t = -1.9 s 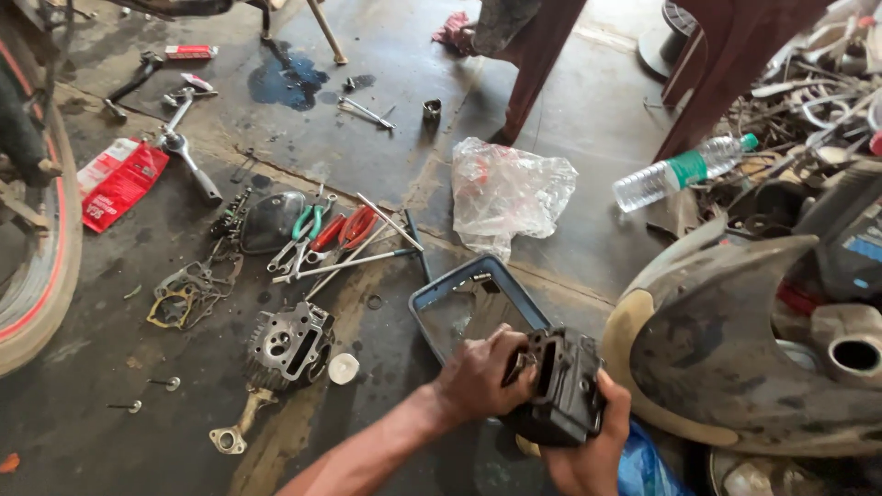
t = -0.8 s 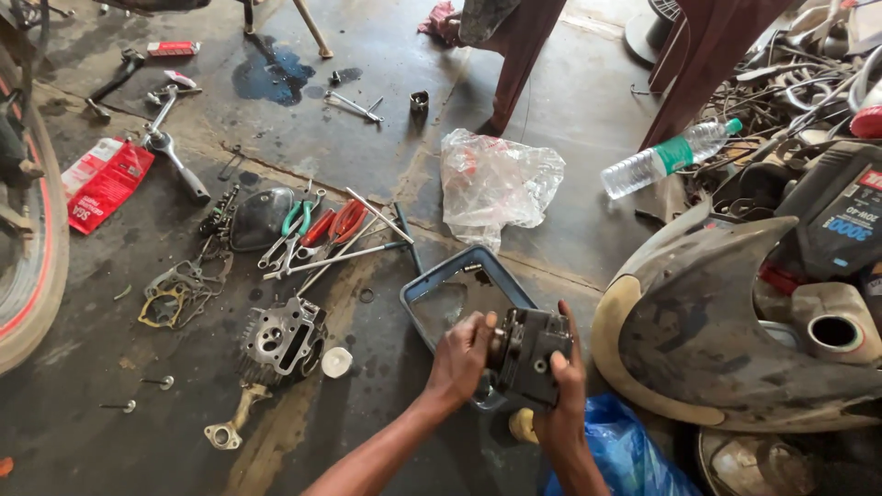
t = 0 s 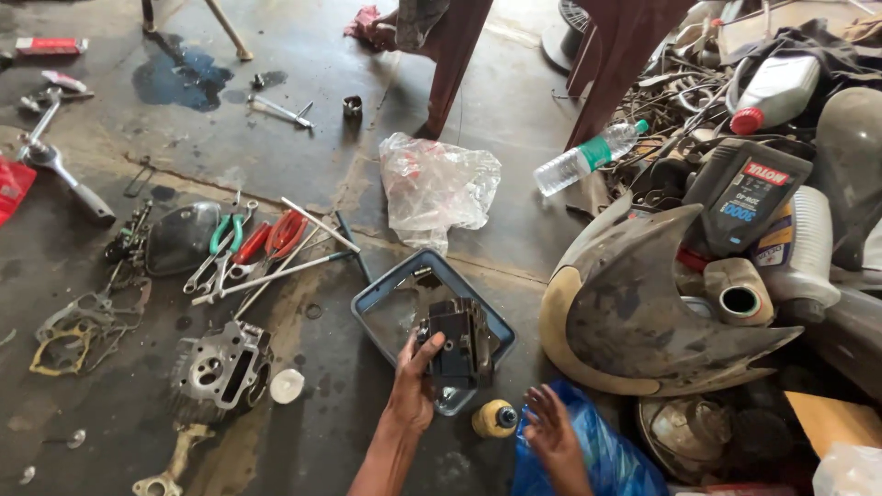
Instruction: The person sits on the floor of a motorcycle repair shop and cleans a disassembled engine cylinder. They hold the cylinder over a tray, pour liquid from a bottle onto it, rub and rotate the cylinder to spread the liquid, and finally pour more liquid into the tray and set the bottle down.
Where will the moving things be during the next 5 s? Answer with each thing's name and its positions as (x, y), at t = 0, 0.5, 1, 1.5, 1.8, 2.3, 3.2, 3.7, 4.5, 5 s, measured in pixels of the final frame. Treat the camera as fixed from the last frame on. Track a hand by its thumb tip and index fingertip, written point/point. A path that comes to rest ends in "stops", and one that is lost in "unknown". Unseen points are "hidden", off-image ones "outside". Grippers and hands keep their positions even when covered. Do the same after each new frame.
black finned engine cylinder: (456, 343) (439, 342) (451, 339) (446, 337) (454, 333) (450, 334) (440, 328) (447, 329) (447, 349) (445, 338)
yellow squeeze bottle with dark nozzle: (493, 419) (528, 422) (452, 337) (410, 336) (385, 343) (395, 324) (416, 312) (393, 318) (417, 301) (435, 320)
left hand: (438, 338)/(444, 320) (428, 344)/(428, 320) (447, 345)/(435, 310) (429, 341)/(436, 305) (405, 318)/(442, 310) (427, 334)/(443, 317) (419, 320)/(424, 311) (402, 320)/(441, 312) (401, 322)/(435, 318) (412, 327)/(427, 321)
right hand: (529, 420)/(544, 383) (526, 441)/(537, 404) (556, 333)/(526, 276) (567, 318)/(498, 271) (550, 318)/(481, 275) (530, 308)/(475, 272) (529, 308)/(491, 263) (534, 321)/(485, 274) (538, 312)/(490, 265) (543, 318)/(496, 279)

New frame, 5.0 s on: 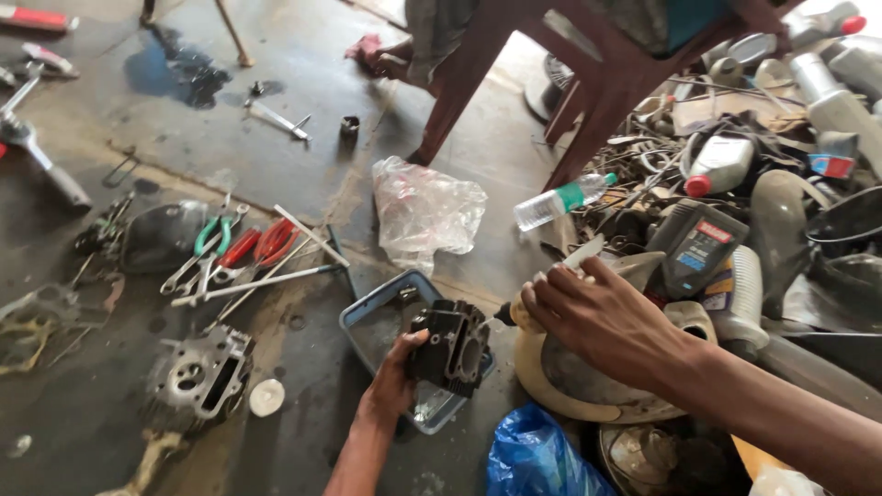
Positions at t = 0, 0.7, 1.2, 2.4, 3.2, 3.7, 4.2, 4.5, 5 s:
black finned engine cylinder: (451, 347) (453, 342) (451, 350) (473, 320) (475, 308) (471, 314) (453, 314) (458, 315) (446, 312)
yellow squeeze bottle with dark nozzle: (533, 311) (520, 287) (511, 321) (540, 333) (547, 330) (544, 298) (511, 286) (532, 296) (571, 315)
left hand: (420, 334)/(433, 330) (405, 332)/(444, 320) (412, 327)/(451, 325) (426, 334)/(457, 304) (438, 319)/(466, 305) (472, 328)/(447, 290) (458, 317)/(424, 285) (418, 310)/(438, 301) (393, 306)/(432, 299)
right hand: (566, 326)/(527, 289) (549, 301)/(518, 264) (544, 335)/(508, 297) (590, 361)/(532, 314) (550, 335)/(536, 309) (558, 303)/(541, 278) (525, 289)/(505, 269) (542, 308)/(532, 279) (586, 340)/(583, 288)

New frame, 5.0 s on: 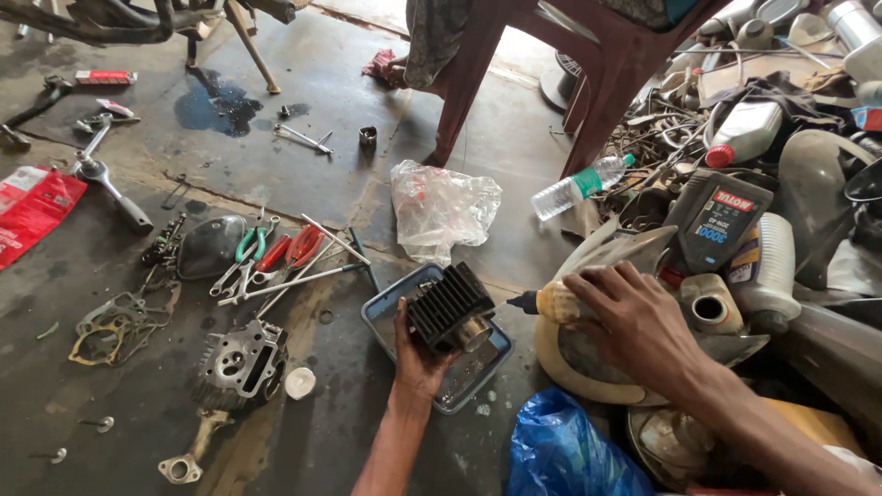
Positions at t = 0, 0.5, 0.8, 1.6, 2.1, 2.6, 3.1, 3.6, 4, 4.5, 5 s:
black finned engine cylinder: (451, 309) (447, 310) (451, 300) (432, 306) (429, 316) (428, 316) (431, 311) (426, 307) (424, 308) (425, 311) (430, 322)
yellow squeeze bottle with dark nozzle: (561, 302) (535, 311) (526, 301) (499, 304) (481, 298) (481, 294) (504, 307) (454, 320) (439, 333) (454, 345) (446, 358)
left hand: (398, 305)/(437, 297) (396, 302)/(435, 296) (400, 299)/(437, 286) (382, 312)/(429, 294) (382, 332)/(427, 307) (381, 325)/(431, 305) (379, 320)/(437, 303) (375, 320)/(435, 297) (377, 320)/(427, 301) (375, 327)/(423, 309) (385, 339)/(432, 318)
right hand: (578, 326)/(570, 274) (564, 331)/(531, 281) (556, 318)/(519, 274) (528, 321)/(492, 278) (507, 320)/(481, 275) (520, 314)/(479, 270) (533, 326)/(500, 282) (488, 341)/(447, 300) (467, 359)/(434, 324) (482, 374)/(452, 333) (473, 391)/(439, 340)

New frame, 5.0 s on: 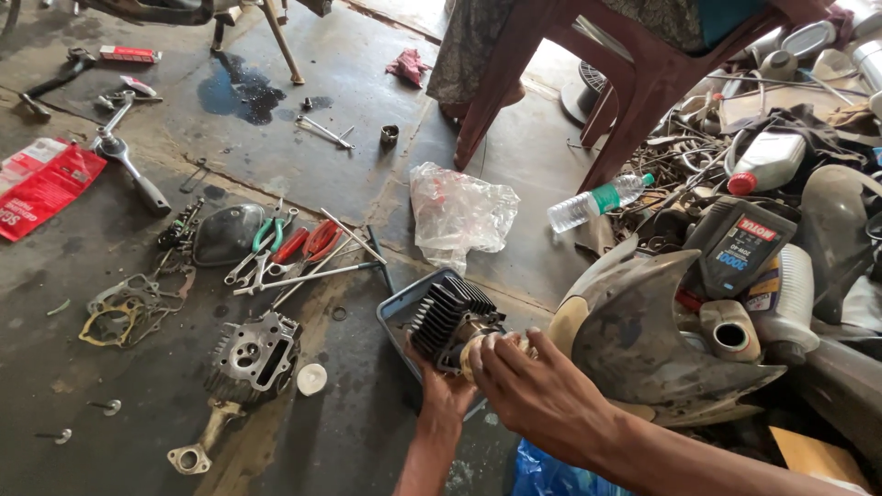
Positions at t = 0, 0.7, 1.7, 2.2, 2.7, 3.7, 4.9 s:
black finned engine cylinder: (452, 322) (444, 326) (440, 332) (456, 336) (462, 333) (458, 327) (491, 308)
yellow squeeze bottle with dark nozzle: (482, 358) (502, 369) (479, 358) (504, 409) (517, 436) hidden (525, 443)
left hand: (406, 337)/(454, 318) (404, 350)/(447, 321) (406, 355)/(439, 325) (403, 361)/(437, 334) (413, 350)/(455, 327) (411, 349)/(455, 315) (457, 356)/(429, 272)
right hand: (508, 393)/(478, 340) (521, 402)/(501, 358) (508, 386)/(486, 343) unknown

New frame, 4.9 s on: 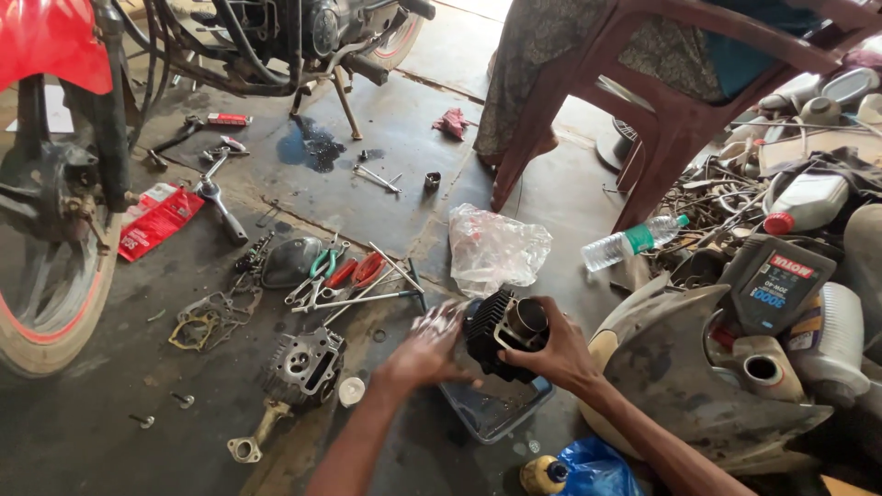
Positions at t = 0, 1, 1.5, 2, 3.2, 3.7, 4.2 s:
black finned engine cylinder: (507, 333) (483, 378) (468, 360) (462, 360) (468, 360) (474, 353) (494, 362)
yellow squeeze bottle with dark nozzle: (543, 475) (543, 475) hidden hidden (540, 362) (541, 475) (530, 466)
left hand: (477, 381)/(456, 301) (487, 404)/(464, 341) (464, 383)/(458, 339) (444, 368)/(451, 345) (444, 363)/(459, 348) (454, 378)/(462, 366) (461, 371)/(474, 368)
right hand: (503, 355)/(528, 304) (491, 402)/(493, 325) unknown

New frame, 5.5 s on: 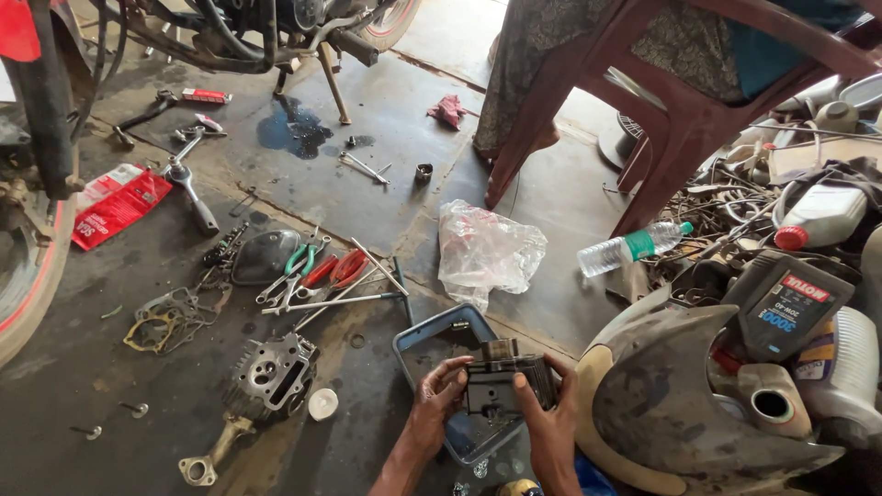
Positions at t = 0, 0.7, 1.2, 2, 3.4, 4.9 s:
black finned engine cylinder: (507, 382) (507, 387) (509, 382) (508, 385) (516, 388) (496, 404)
left hand: (470, 378)/(475, 362) (489, 417)/(484, 376) (493, 419)/(483, 375) (488, 430)/(478, 373) (500, 417)/(491, 375) (462, 418)/(460, 401)
right hand: (517, 378)/(542, 359) (510, 387)/(541, 353) (518, 380)/(542, 347) (513, 384)/(535, 346) (537, 377)/(550, 358) (490, 398)/(518, 369)

